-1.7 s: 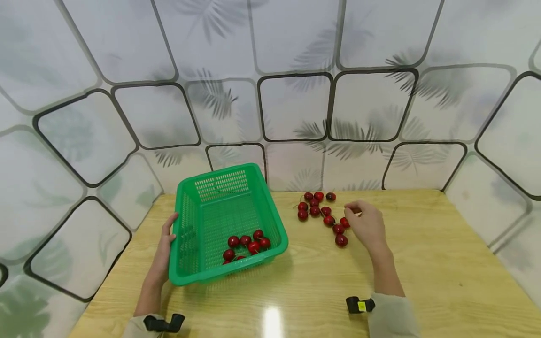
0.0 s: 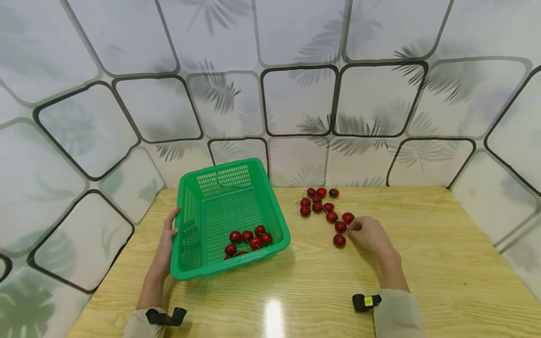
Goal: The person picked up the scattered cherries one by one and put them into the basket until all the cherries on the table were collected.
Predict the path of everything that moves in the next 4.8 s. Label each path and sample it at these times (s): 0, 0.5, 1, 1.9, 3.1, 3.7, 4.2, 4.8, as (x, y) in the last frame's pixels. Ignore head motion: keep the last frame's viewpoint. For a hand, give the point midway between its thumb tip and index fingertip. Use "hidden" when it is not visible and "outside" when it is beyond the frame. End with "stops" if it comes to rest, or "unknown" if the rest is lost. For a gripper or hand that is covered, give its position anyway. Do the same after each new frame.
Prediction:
red cherry: (339, 240) (335, 244) (327, 235) (283, 202) (218, 236) (220, 240) stops
right hand: (348, 233) (344, 240) (341, 234) (298, 211) (230, 231) (233, 238) stops

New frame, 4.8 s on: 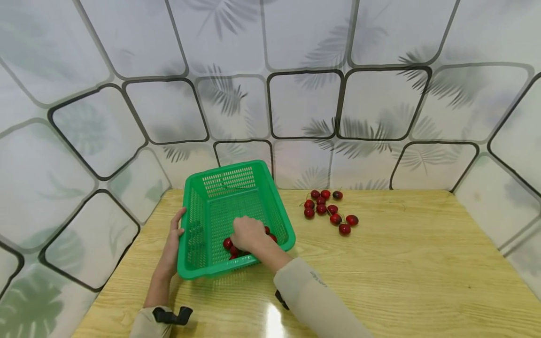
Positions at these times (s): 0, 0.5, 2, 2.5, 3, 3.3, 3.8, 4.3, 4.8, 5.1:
red cherry: (344, 228) (344, 228) (344, 228) (344, 228) (344, 228) (343, 227) (343, 221) (335, 210) (322, 203) (305, 199)
right hand: (238, 237) (237, 222) (346, 205) (346, 215) (349, 216) (347, 212) (347, 205) (340, 194) (326, 188) (310, 183)

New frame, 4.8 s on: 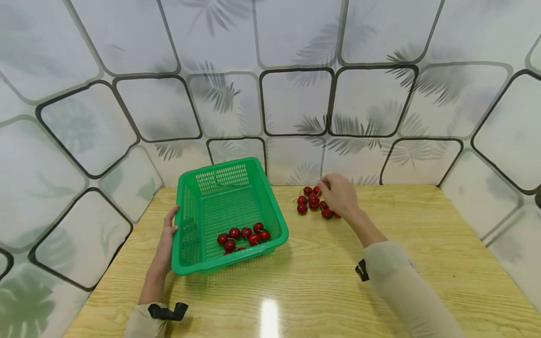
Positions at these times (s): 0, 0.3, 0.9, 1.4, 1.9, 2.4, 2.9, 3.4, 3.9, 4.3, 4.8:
red cherry: (314, 199) (298, 195) (245, 208) (246, 219) (242, 223) stops
right hand: (318, 184) (303, 180) (249, 194) (249, 206) (252, 213) (252, 218) (247, 209) (275, 176) (325, 195) (333, 203) (334, 205)

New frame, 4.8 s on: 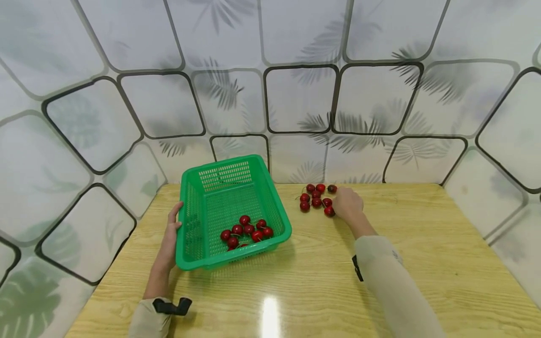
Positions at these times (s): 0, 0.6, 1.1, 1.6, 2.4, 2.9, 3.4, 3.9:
red cherry: hidden hidden (328, 187) (302, 180) (255, 193) (250, 208) (251, 217) hidden
right hand: (337, 203) (344, 195) (333, 180) (305, 173) (257, 186) (252, 203) (253, 212) (253, 218)

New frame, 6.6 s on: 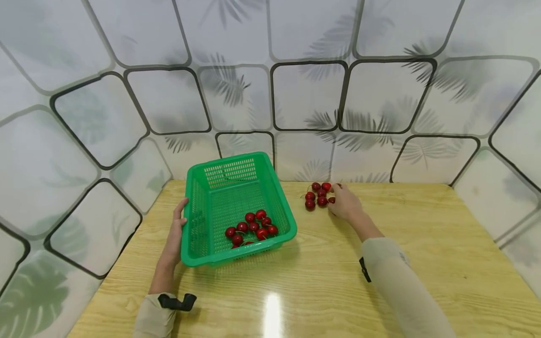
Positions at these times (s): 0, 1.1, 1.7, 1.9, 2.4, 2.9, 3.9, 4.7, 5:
red cherry: hidden (342, 213) (331, 201) (318, 190) (287, 185) (252, 199) (217, 235) (226, 243) (224, 244)
right hand: (330, 198) (339, 195) (329, 183) (318, 175) (288, 172) (253, 188) (218, 224) (230, 225) (230, 226)

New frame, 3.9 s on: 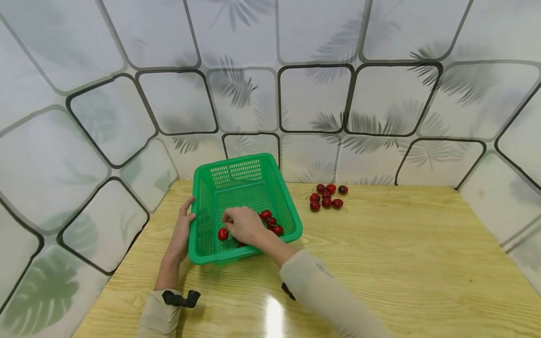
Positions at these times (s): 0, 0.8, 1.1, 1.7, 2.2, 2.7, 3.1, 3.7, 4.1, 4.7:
red cherry: (223, 234) (231, 242) stops
right hand: (224, 223) (236, 225) (236, 225) (237, 226) (241, 226) (241, 204) (274, 183) (347, 193) (350, 205) (349, 213)

